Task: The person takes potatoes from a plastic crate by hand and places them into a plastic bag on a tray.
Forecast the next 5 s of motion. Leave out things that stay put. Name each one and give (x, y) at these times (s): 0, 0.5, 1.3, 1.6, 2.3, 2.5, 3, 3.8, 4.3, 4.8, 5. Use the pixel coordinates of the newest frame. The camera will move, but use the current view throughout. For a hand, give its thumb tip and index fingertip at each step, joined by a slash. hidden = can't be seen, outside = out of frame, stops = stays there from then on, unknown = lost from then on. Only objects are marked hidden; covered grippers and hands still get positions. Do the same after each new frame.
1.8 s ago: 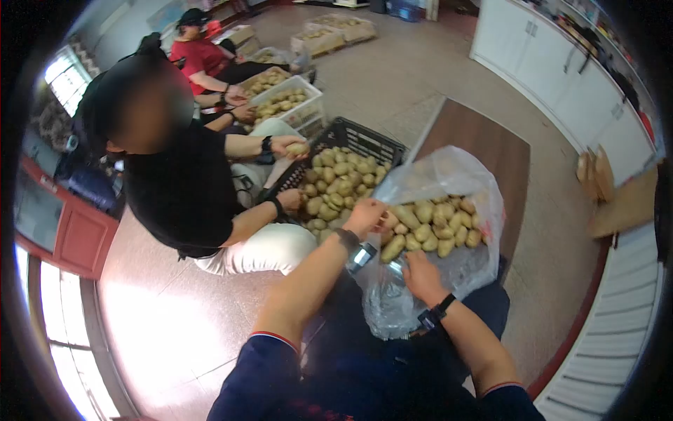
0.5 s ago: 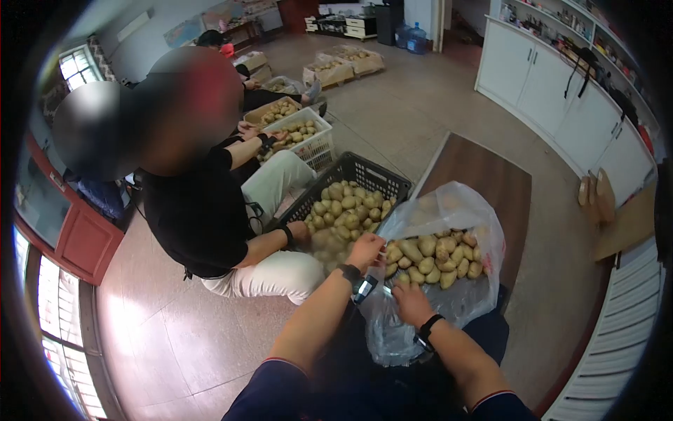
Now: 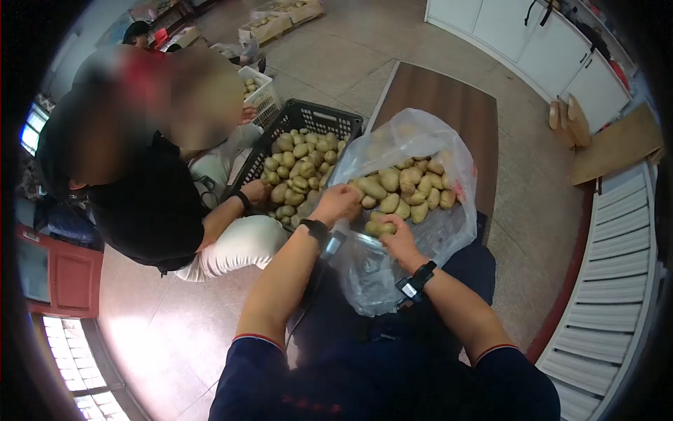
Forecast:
long yellow potato: (381, 226) (378, 219) (336, 172) (312, 175) hidden hidden hidden hidden hidden hidden hidden
yellow potato: hidden hidden (384, 212) (384, 212) (384, 212) (384, 212) (389, 226) (360, 203) (320, 183) hidden hidden
left hand: (357, 188)/(357, 193) (373, 204)/(367, 203) (328, 168)/(330, 169) (305, 170)/(309, 170) (294, 174)/(299, 175) (309, 172)/(312, 175) (341, 178)/(343, 182) (361, 184)/(366, 193) (310, 169)/(319, 173) (295, 176)/(298, 177) (297, 176)/(299, 178)
right hand: (382, 233)/(381, 220) (385, 218)/(383, 208) (382, 228)/(376, 213) (379, 229)/(372, 218) (381, 238)/(373, 229) (382, 239)/(374, 230) (386, 231)/(387, 218) (371, 196)/(365, 208) (385, 227)/(380, 214) (388, 231)/(384, 222) (387, 235)/(385, 223)

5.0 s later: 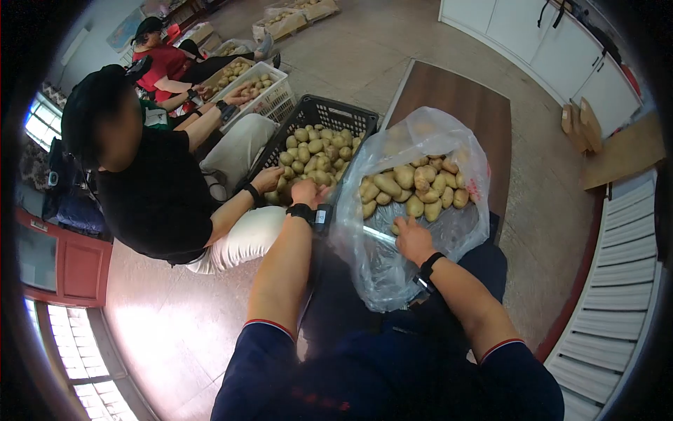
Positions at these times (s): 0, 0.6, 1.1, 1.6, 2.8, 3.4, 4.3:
yellow potato: (397, 227) (386, 202) (367, 189) (325, 177) hidden hidden hidden
yellow potato: hidden hidden (404, 175) (424, 175) (358, 185) hidden hidden
yellow potato: hidden hidden hidden hidden hidden (415, 208) (412, 193)
left hand: (312, 171)/(314, 173) (368, 183)/(369, 188) (367, 180)/(368, 180) (330, 181)/(325, 175) (359, 164)/(366, 171) (314, 165)/(317, 170) (357, 168)/(357, 170)
right hand: (401, 233)/(399, 221) (391, 197)/(384, 199) (397, 185)/(405, 177) (417, 184)/(426, 170) (400, 189)/(409, 175) (425, 202)/(424, 186) (411, 194)/(418, 178)

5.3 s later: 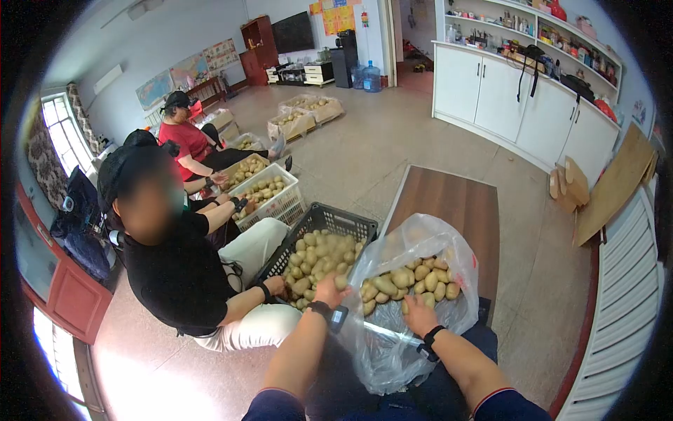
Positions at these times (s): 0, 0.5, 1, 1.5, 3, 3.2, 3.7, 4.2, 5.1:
yellow potato: (406, 306) (408, 309) (410, 313) (399, 307) (328, 279) hidden hidden hidden hidden
yellow potato: hidden hidden hidden hidden hidden (429, 281) (422, 289) (410, 289) (383, 290)
left hand: (336, 271)/(339, 270) (315, 272)/(320, 271) (316, 271)/(318, 273) (334, 277)/(335, 279) (319, 269)/(326, 270) (328, 276)/(326, 272) (325, 283)/(316, 282) (320, 272)/(322, 273) (376, 278)/(380, 284)
right hand: (407, 312)/(408, 294) (406, 318)/(406, 305) (407, 319)/(410, 304) (396, 307)/(397, 297) (424, 295)/(429, 276) (422, 299)/(428, 278) (418, 310)/(422, 287) (423, 317)/(424, 302) (384, 289)/(379, 289)

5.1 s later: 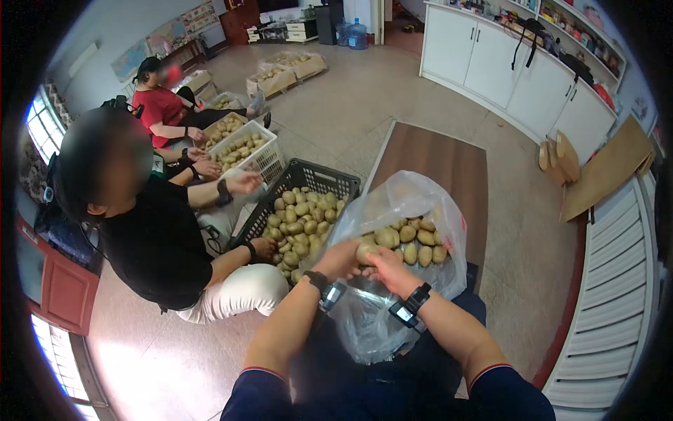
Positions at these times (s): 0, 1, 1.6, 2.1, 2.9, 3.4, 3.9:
yellow potato: (367, 253) (317, 241) (306, 242) hidden hidden hidden hidden
yellow potato: hidden hidden (367, 256) (393, 261) (351, 257) (316, 241) hidden
left hand: (359, 240)/(363, 246) (306, 229)/(311, 232) (297, 233)/(302, 233) (295, 234)/(299, 236) (347, 240)/(352, 244) (311, 232)/(314, 229) (311, 245)/(306, 238)
right hand: (368, 252)/(362, 252) (365, 255)/(355, 242) (384, 261)/(372, 246) (391, 269)/(399, 250) (358, 250)/(356, 247) (381, 246)/(376, 227) (386, 249)/(379, 235)

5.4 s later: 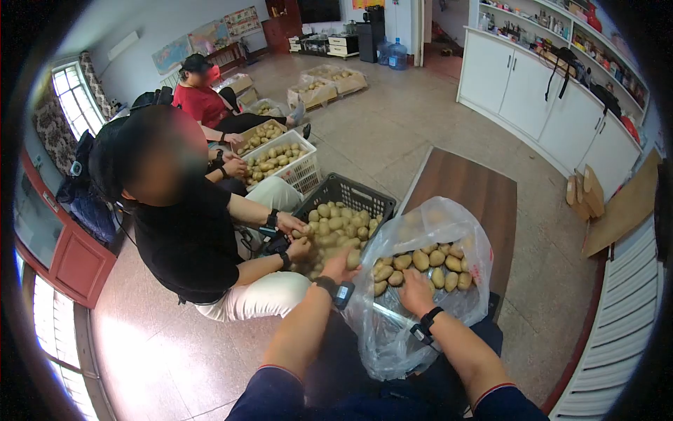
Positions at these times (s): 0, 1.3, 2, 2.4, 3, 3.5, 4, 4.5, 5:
yellow potato: hidden (414, 307) (386, 276) (361, 264) hidden hidden hidden hidden hidden
left hand: (349, 243)/(353, 247) (337, 255)/(337, 257) (366, 255)/(367, 263) (359, 250)/(366, 256) (346, 252)/(349, 253) (373, 273)/(371, 276) (368, 274)/(365, 273) (373, 269)/(371, 271) (385, 274)/(382, 276)
right hand: (401, 284)/(405, 269) (415, 309)/(411, 301) (394, 270)/(389, 268) (375, 260)/(376, 264) (378, 287)/(380, 266) (379, 292)/(379, 273) (414, 300)/(415, 285) (419, 301)/(421, 287) (417, 306)/(419, 289)

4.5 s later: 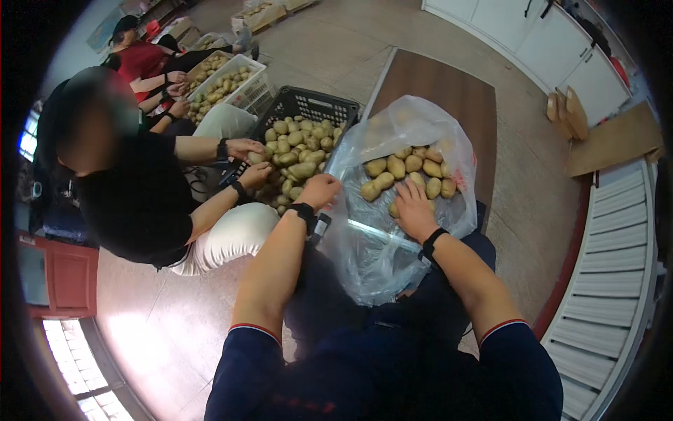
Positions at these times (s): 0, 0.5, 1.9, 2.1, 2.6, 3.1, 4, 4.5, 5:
yellow potato: (395, 208) (395, 210) (306, 175) (296, 176) (288, 175) hidden hidden hidden hidden
yellow potato: hidden (398, 193) (393, 196) (393, 199) (396, 204) (400, 208) (343, 180) (308, 178) hidden
left hand: (340, 182)/(339, 185) (356, 186)/(353, 189) (297, 160)/(305, 164) (289, 163)/(297, 167) (293, 175)/(287, 170) (306, 165)/(309, 165) (338, 164)/(343, 167) (300, 172)/(301, 163) (292, 179)/(287, 170)
right hand: (399, 214)/(399, 197) (397, 219)/(397, 200) (396, 204)/(395, 185) (395, 210)/(393, 190) (398, 221)/(393, 213) (394, 212)/(397, 199) (389, 193)/(393, 185) (405, 210)/(406, 196) (406, 215)/(405, 201)

